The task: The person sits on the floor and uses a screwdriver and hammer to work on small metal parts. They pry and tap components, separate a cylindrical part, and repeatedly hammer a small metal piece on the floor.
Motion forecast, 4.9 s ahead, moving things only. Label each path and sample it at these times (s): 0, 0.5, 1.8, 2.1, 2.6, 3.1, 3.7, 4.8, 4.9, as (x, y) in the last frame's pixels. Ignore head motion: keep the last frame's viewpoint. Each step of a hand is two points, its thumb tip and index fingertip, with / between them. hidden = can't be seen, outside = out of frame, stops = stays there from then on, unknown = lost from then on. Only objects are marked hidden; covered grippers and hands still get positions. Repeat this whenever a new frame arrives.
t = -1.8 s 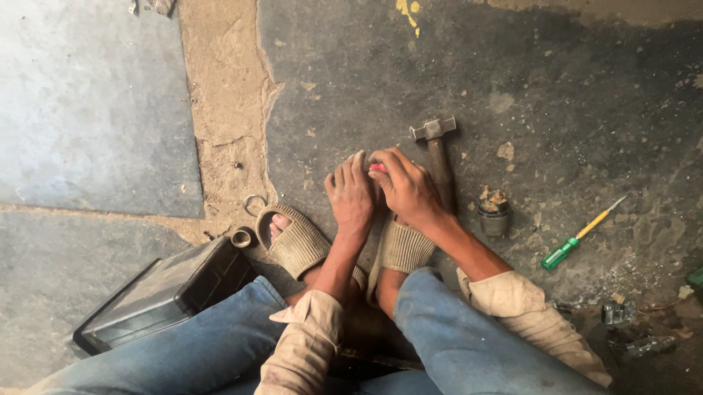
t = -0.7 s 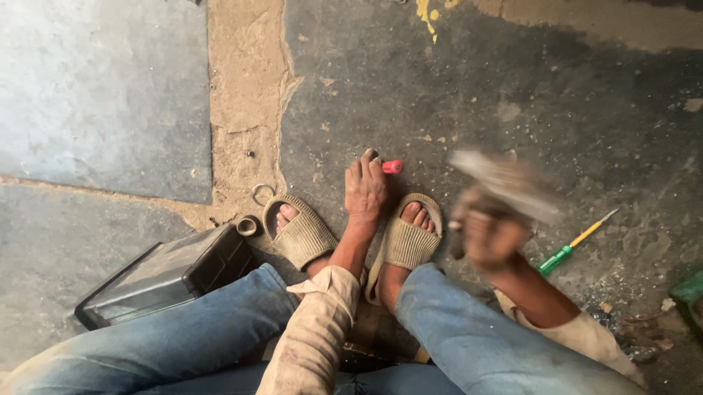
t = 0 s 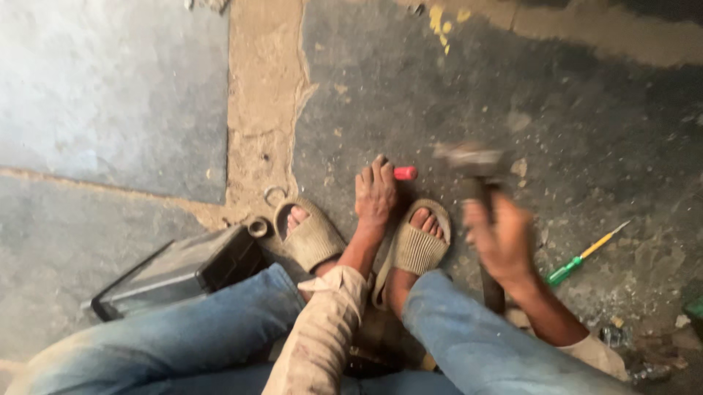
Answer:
hammer with wooden handle: (478, 187) (469, 166) (463, 174) (463, 174) (460, 171) (428, 200) (437, 173) (478, 149) (478, 149)
red-handled screwdriver: (402, 173) (396, 174) (396, 171) (391, 173) (385, 177) (384, 174) (377, 170) (407, 170) (406, 171)
left hand: (386, 174)/(384, 164) (384, 174)/(382, 166) (389, 184)/(359, 161) (383, 179)/(377, 159) (385, 178)/(379, 166) (381, 170)/(376, 163) (379, 168)/(374, 160) (379, 187)/(346, 170) (382, 188)/(350, 169)
right hand: (471, 209)/(473, 211) (456, 172)/(477, 170) (395, 172)/(403, 162) (378, 181)/(383, 157) (447, 181)/(470, 170) (417, 215)/(438, 195) (431, 185)/(449, 183) (413, 171)/(415, 163) (411, 174)/(413, 166)

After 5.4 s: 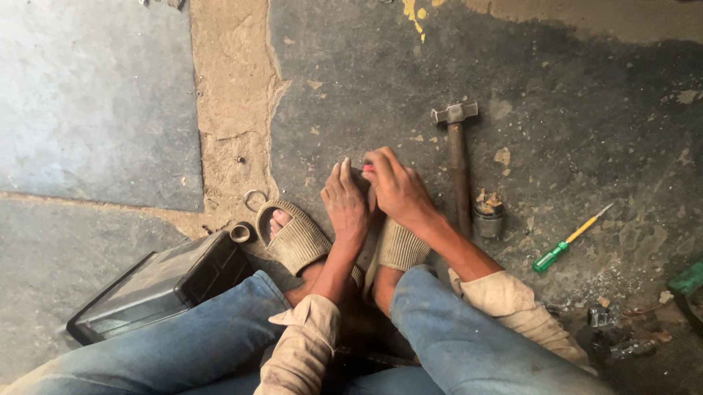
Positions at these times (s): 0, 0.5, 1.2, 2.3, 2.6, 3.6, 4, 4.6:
hammer with wooden handle: (457, 146) (457, 146) (404, 189) (472, 189) (418, 183) (428, 160) stops
red-handled screwdriver: (368, 168) (362, 167) (370, 167) (376, 169) (387, 173) (377, 176) (392, 169) (388, 177)
left hand: (368, 183)/(344, 160) (366, 170)/(358, 160) (363, 170)/(359, 162) (364, 167)/(360, 165) (369, 170)/(365, 164) (370, 181)/(325, 163) (366, 183)/(331, 167) (379, 188)/(346, 168)
right hand: (366, 173)/(370, 158) (426, 158)/(459, 137) (413, 210)/(429, 194) (454, 222)/(462, 206) (426, 204)/(442, 196) (392, 181)/(392, 168) (407, 166)/(406, 157) (401, 183)/(403, 168)

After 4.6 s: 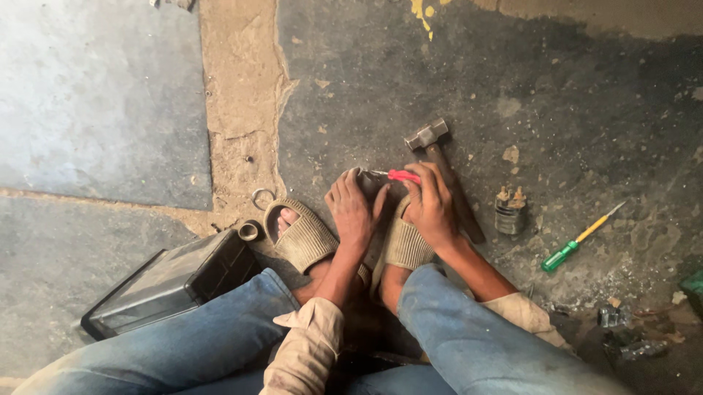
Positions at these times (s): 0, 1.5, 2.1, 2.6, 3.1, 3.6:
hammer with wooden handle: (437, 159) (437, 159) (480, 198) (481, 209) (427, 188) (438, 172)
red-handled screwdriver: (395, 174) (378, 171) stops
left hand: (386, 186)/(353, 166) (378, 177)/(371, 162) (375, 172)/(372, 161) (373, 171)/(369, 162) stops
right hand: (408, 181)/(411, 166) (424, 172)/(448, 152) (460, 210)/(463, 190) (459, 221)/(462, 204) (436, 212)/(450, 199) (433, 195)/(454, 186)

